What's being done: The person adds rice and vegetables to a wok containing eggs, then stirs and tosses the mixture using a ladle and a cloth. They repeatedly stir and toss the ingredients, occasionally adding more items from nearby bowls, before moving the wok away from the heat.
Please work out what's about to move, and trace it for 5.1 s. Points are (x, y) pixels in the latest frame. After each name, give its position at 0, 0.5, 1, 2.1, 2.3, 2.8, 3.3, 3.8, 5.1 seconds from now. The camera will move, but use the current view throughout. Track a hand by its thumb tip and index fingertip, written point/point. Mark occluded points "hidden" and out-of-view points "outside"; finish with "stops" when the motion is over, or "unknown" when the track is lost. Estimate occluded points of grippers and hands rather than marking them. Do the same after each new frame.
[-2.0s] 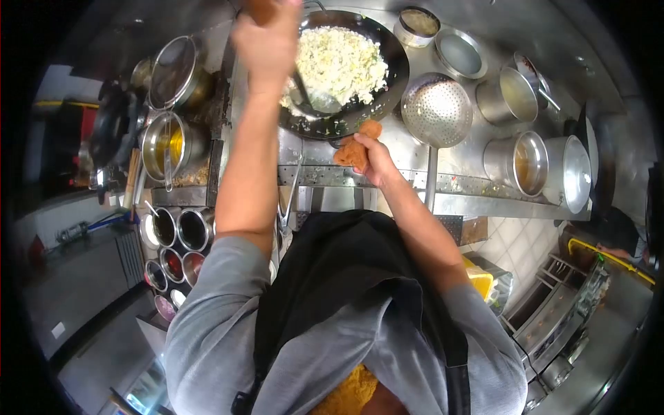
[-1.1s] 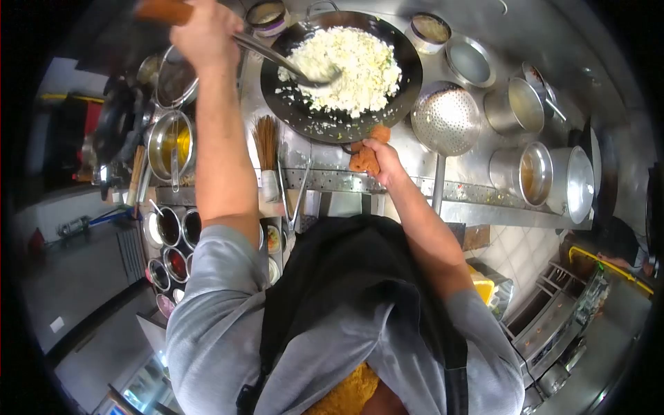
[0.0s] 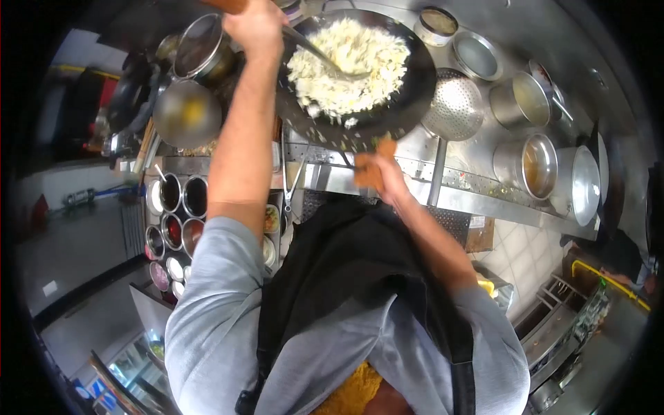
black wok: (356, 81) (357, 97) (355, 92) (351, 57) stops
metal ladle with wooden handle: (302, 40) (286, 42) (286, 21) (323, 3) (329, 17) (329, 0) (306, 15) (283, 13) (329, 46)
orange cloth: (371, 170) (386, 188) (385, 183) (365, 126) (364, 125) (364, 126) (367, 126) (392, 185) (392, 186)
left hand: outside/(253, 2) outside/(219, 10) outside outside outside outside outside outside outside
right hand: (373, 156)/(364, 152) (386, 168)/(374, 169) (385, 165)/(376, 164) (368, 110)/(365, 108) (367, 110)/(364, 108) (368, 113)/(364, 111) (366, 110)/(363, 111) (392, 171)/(400, 167) (393, 185)/(389, 184)

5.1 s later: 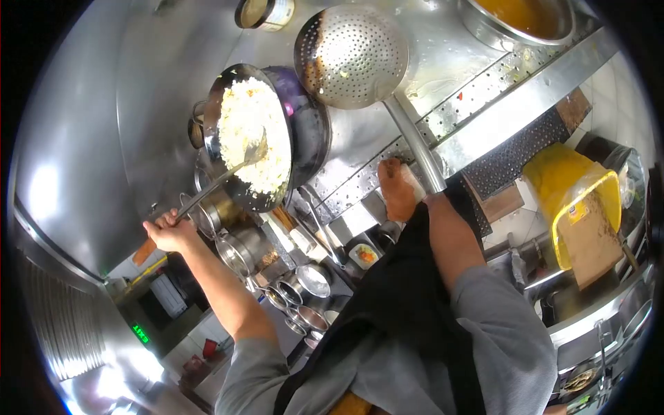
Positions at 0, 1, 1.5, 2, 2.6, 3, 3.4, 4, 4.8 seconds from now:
black wok: (249, 140) (249, 140) (249, 140) (249, 140) (254, 140) (267, 163) (284, 158) (261, 147) (264, 136)
metal ladle with wooden handle: (210, 190) (209, 188) (177, 240) (182, 232) (148, 227) (170, 228) (161, 266) (190, 267) (153, 288)
orange cloth: (395, 189) (395, 189) (395, 189) (390, 186) (301, 210) (318, 238) (350, 229) (307, 213) (310, 192)
left hand: (144, 222)/(154, 223) (146, 222)/(158, 227) (122, 271)/(139, 276) (148, 235)/(159, 237) (116, 231)/(125, 233) (120, 227)/(128, 232) (119, 269)/(131, 272) (147, 263)/(157, 267) (95, 297)/(107, 300)
right hand: (422, 159)/(419, 159) (424, 161)/(422, 162) (447, 188)/(449, 186) (385, 193)/(389, 175) (274, 201)/(283, 200) (286, 223)/(287, 225) (326, 232)/(327, 226) (292, 217)/(294, 216) (285, 188)/(290, 188)

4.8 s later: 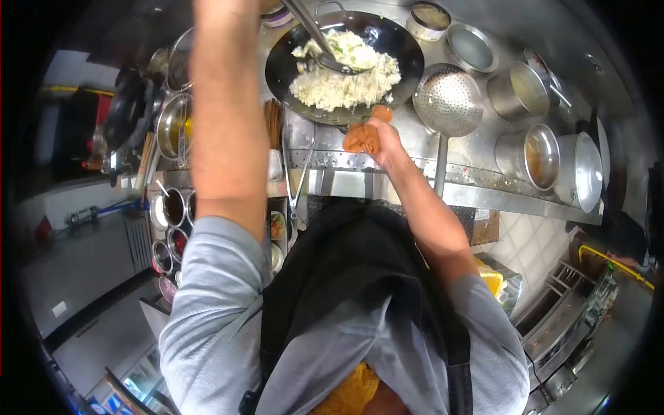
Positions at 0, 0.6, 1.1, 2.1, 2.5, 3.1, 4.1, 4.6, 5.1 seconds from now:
black wok: (345, 70) (347, 60) (345, 60) (348, 61) (348, 92) (352, 86) (344, 61) (348, 79) (349, 84)
metal ladle with wooden handle: (306, 21) (297, 9) (317, 27) (292, 2) (282, 37) (293, 51) (304, 80) (268, 141) (288, 156)
orange cloth: (364, 136) (357, 133) (358, 131) (359, 133) (366, 172) (367, 181) (355, 131) (368, 156) (373, 172)
right hand: (365, 116)/(354, 119) (358, 113)/(348, 117) (359, 116)/(352, 116) (360, 115)/(353, 115) (363, 143)/(350, 144) (369, 165)/(356, 163) (358, 115)/(351, 115) (370, 134)/(362, 133) (372, 154)/(358, 155)

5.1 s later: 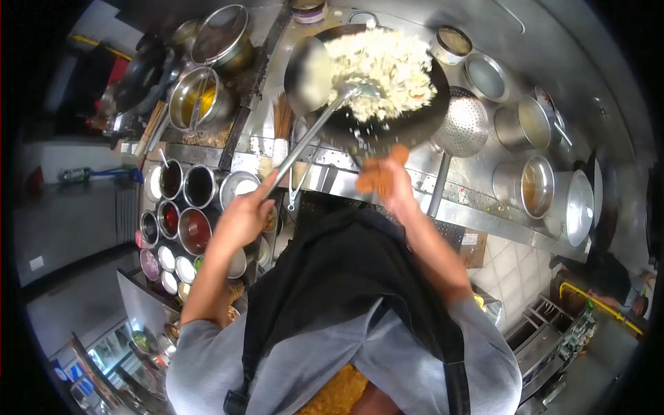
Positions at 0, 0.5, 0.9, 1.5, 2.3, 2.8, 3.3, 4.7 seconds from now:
black wok: (367, 90) (365, 88) (364, 65) (368, 64) (372, 63) (369, 64) (367, 64) (370, 89)
metal ladle with wooden handle: (304, 142) (323, 137) (325, 46) (347, 20) (338, 30) (342, 4) (355, 24) (347, 23)
orange cloth: (378, 176) (382, 163) (376, 135) (376, 135) (379, 135) (377, 134) (375, 137) (377, 178)
left hand: (273, 201)/(277, 168) (296, 200)/(300, 177) (328, 18)/(309, 27) outside outside outside outside outside
right hand: (380, 158)/(366, 157) (384, 148)/(367, 150) (380, 119)/(369, 120) (381, 119)/(369, 121) (382, 121)/(373, 122) (382, 121)/(376, 120) (381, 123)/(375, 123) (382, 153)/(367, 154)

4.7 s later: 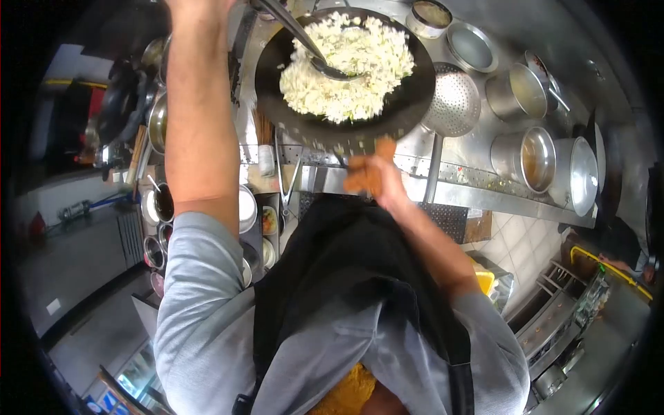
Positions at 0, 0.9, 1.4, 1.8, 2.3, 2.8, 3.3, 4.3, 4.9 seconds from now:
black wok: (345, 81) (345, 52) (344, 53) (342, 52) (340, 52) (341, 53) (341, 54) (340, 70) (351, 100)
metal ladle with wooden handle: (290, 25) (344, 24) (338, 9) (351, 20) (335, 34) (286, 7) (315, 6) (293, 41) (262, 47)
orange cloth: (366, 174) (357, 127) (357, 126) (357, 127) (359, 127) (360, 129) (359, 129) (356, 150) (382, 195)
right hand: (367, 148)/(352, 150) (363, 109)/(356, 110) (363, 112)/(356, 112) (364, 111)/(356, 111) (362, 111)/(352, 113) (362, 113)/(352, 114) (364, 108)/(355, 109) (361, 138)/(349, 139) (378, 173)/(364, 173)

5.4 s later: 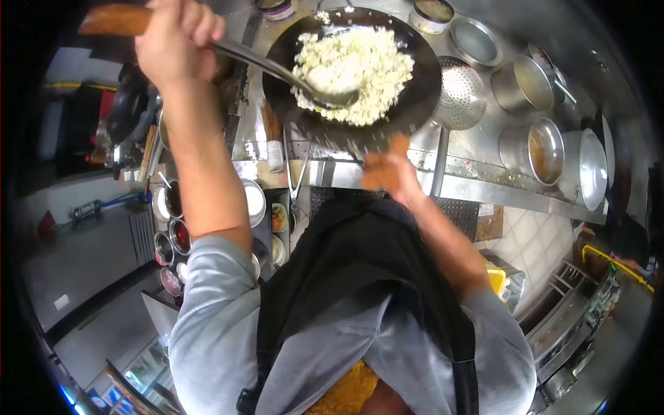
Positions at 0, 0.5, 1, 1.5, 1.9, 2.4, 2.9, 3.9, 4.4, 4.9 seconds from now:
black wok: (353, 80) (351, 70) (345, 50) stops
metal ladle with wooden handle: (255, 59) (279, 8) (287, 22) (316, 17) (315, 13) outside (319, 8) outside (295, 9) (300, 64)
orange cloth: (381, 170) (374, 149) (363, 121) stops
right hand: (383, 145)/(368, 145) (379, 133)/(367, 135) (366, 106)/(363, 103) (369, 103)/(365, 102) (367, 107)/(364, 106) (367, 105)/(361, 105) (366, 107)/(362, 106) (367, 103)/(361, 103) (366, 104)/(355, 108) (367, 104)/(356, 107)

